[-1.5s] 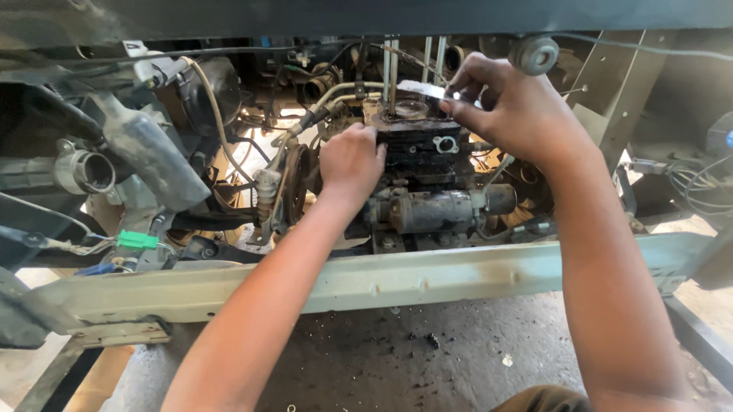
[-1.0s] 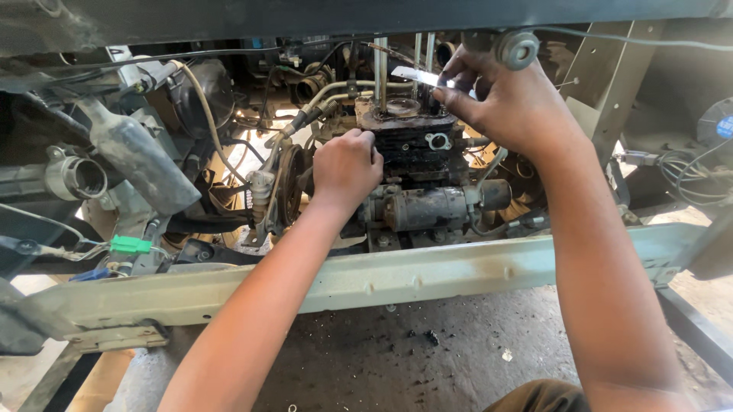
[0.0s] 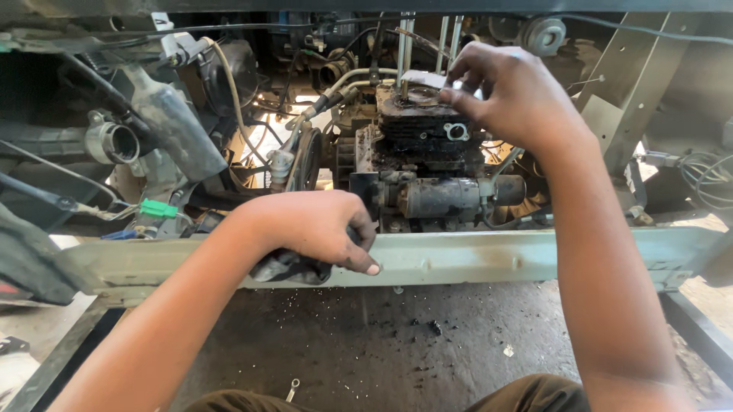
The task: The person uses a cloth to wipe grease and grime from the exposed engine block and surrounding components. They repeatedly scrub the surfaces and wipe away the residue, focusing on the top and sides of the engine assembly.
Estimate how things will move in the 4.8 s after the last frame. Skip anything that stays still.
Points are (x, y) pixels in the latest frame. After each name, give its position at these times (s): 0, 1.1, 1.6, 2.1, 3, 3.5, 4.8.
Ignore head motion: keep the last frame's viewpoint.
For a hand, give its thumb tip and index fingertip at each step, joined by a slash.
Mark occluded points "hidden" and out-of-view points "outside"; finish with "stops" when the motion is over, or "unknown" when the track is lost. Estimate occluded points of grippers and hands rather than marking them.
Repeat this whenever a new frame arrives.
flat metal scraper blade: (428, 80) (429, 134) (424, 142) (425, 141) (437, 135) (445, 132) (401, 139)
dark greasy cloth: (298, 263) (324, 111) (322, 111) (324, 115) (327, 115) (330, 118) (333, 117)
left hand: (371, 271)/(352, 263) (332, 110)/(324, 111) (332, 108)/(323, 111) (334, 111)/(325, 108) (336, 111)/(327, 111) (338, 114)/(328, 111) (343, 114)/(334, 116)
right hand: (446, 98)/(459, 83) (433, 141)/(439, 130) (433, 153)/(433, 144) (434, 150)/(431, 137) (410, 142)/(416, 133) (450, 131)/(442, 122) (406, 147)/(408, 136)

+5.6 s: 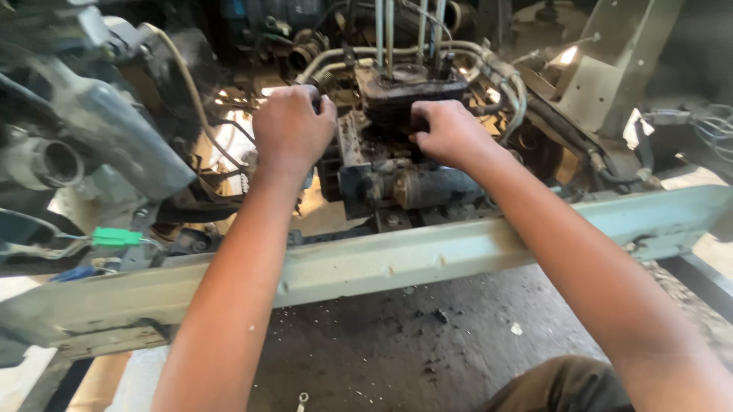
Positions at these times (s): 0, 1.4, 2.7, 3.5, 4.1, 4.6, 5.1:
flat metal scraper blade: hidden (435, 110) hidden (401, 146) (380, 142) (379, 129) (373, 123)
right hand: (415, 138)/(414, 123) (448, 122)/(445, 107) (430, 156)/(421, 145) (416, 160)/(402, 149) (395, 162)/(381, 145) (399, 149)/(378, 130) (392, 145)/(375, 128)

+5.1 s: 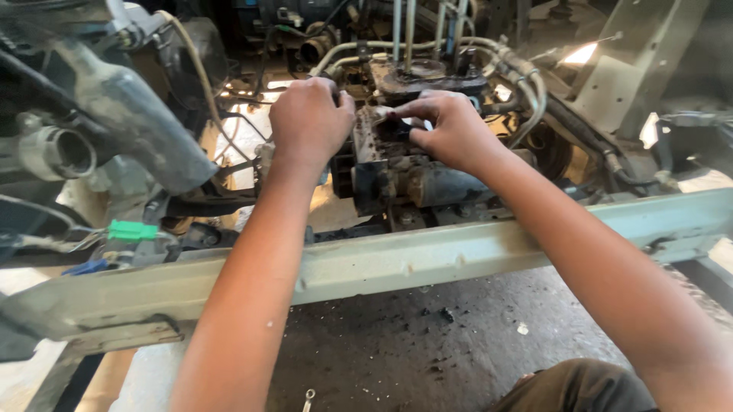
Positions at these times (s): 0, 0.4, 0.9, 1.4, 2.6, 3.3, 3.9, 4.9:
flat metal scraper blade: (392, 114) (385, 133) (405, 144) hidden (392, 82) (430, 43) stops
dark greasy cloth: (334, 95) (309, 71) (231, 120) (233, 119) (241, 124) (299, 140) (359, 111) (329, 108)
left hand: (345, 93)/(329, 101) (316, 55)/(307, 66) (309, 68)/(298, 64) (313, 72)/(303, 64) (322, 73)/(311, 71) (366, 125)/(361, 116) (365, 124)/(362, 112) (347, 115)/(342, 110)
right hand: (411, 137)/(393, 119) (400, 151)/(389, 132) (417, 148)/(410, 139) (408, 146)/(407, 134) (406, 94)/(405, 86) (442, 52)/(438, 45) stops

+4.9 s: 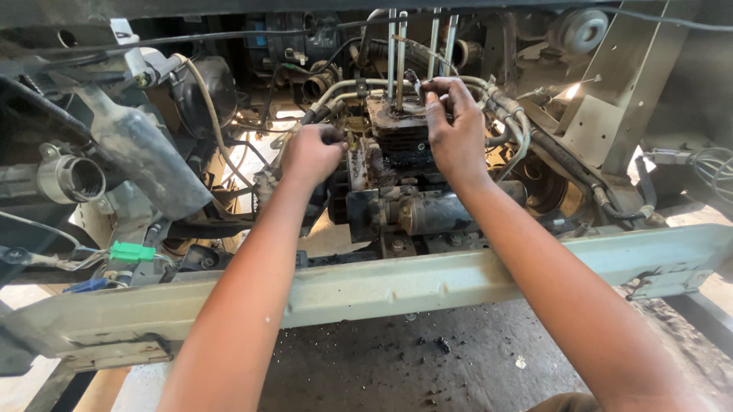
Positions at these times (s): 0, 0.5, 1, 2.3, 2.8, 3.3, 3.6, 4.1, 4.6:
flat metal scraper blade: (417, 86) (419, 82) (415, 85) (427, 157) (464, 158) (465, 161) (451, 165) (435, 161) (403, 169)
dark greasy cloth: (329, 140) (339, 151) (352, 157) (315, 128) (319, 127) (326, 129) (328, 136) (276, 170) (272, 173)
left hand: (345, 146)/(341, 141) (352, 128)/(356, 123) (369, 138)/(377, 133) (318, 138)/(317, 118) (318, 140)/(318, 125) (322, 140)/(325, 126) (326, 143)/(329, 126) (336, 146)/(336, 135) (339, 143)/(340, 132)
right hand: (431, 96)/(427, 88) (433, 95)/(428, 85) (416, 97)/(424, 78) (432, 161)/(440, 148) (478, 169)/(479, 149) (474, 169)/(474, 161) (457, 168)/(461, 162) (447, 168)/(448, 150) (409, 177)/(419, 167)

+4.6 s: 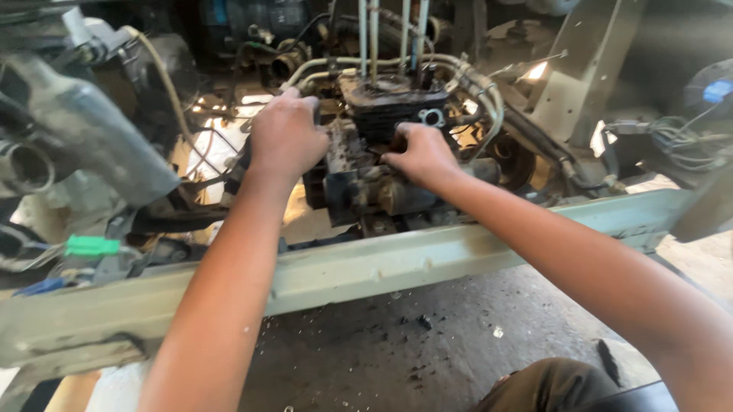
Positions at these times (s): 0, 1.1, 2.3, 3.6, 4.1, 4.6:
flat metal scraper blade: (381, 151) (384, 147) (371, 151) (384, 146) (400, 148) (377, 127)
dark greasy cloth: (243, 160) (241, 163) (244, 165) (242, 162) (242, 167) (299, 166)
right hand: (388, 159)/(397, 149) (394, 155)/(401, 143) (381, 155)/(388, 145) (387, 155)/(394, 139) (407, 158)/(416, 143) (386, 146)/(384, 121)

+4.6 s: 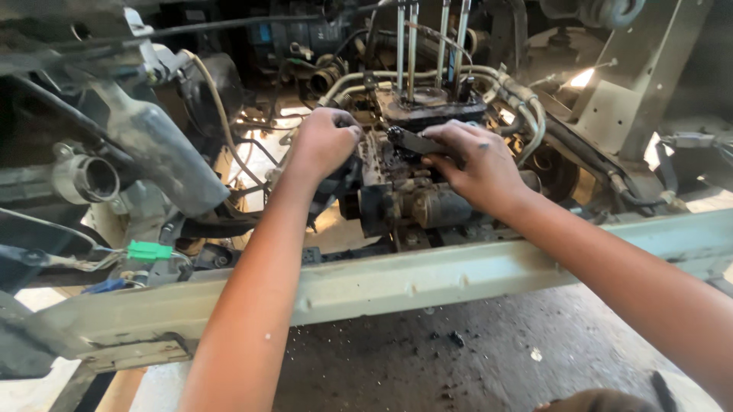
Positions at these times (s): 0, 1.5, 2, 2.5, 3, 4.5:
flat metal scraper blade: (417, 142) hidden hidden hidden hidden (432, 145)
dark greasy cloth: (338, 177) (335, 152) (333, 161) (334, 167) (339, 163) (310, 95)
left hand: (353, 131)/(357, 129) (318, 118)/(316, 105) (322, 126)/(323, 108) (323, 133)/(323, 114) (330, 131)/(328, 116) (287, 72)/(281, 62)
right hand: (426, 161)/(425, 136) (442, 241)/(445, 236) (463, 249)/(463, 219) (499, 211)/(496, 203) (503, 141)/(491, 134) (463, 152)/(454, 150)

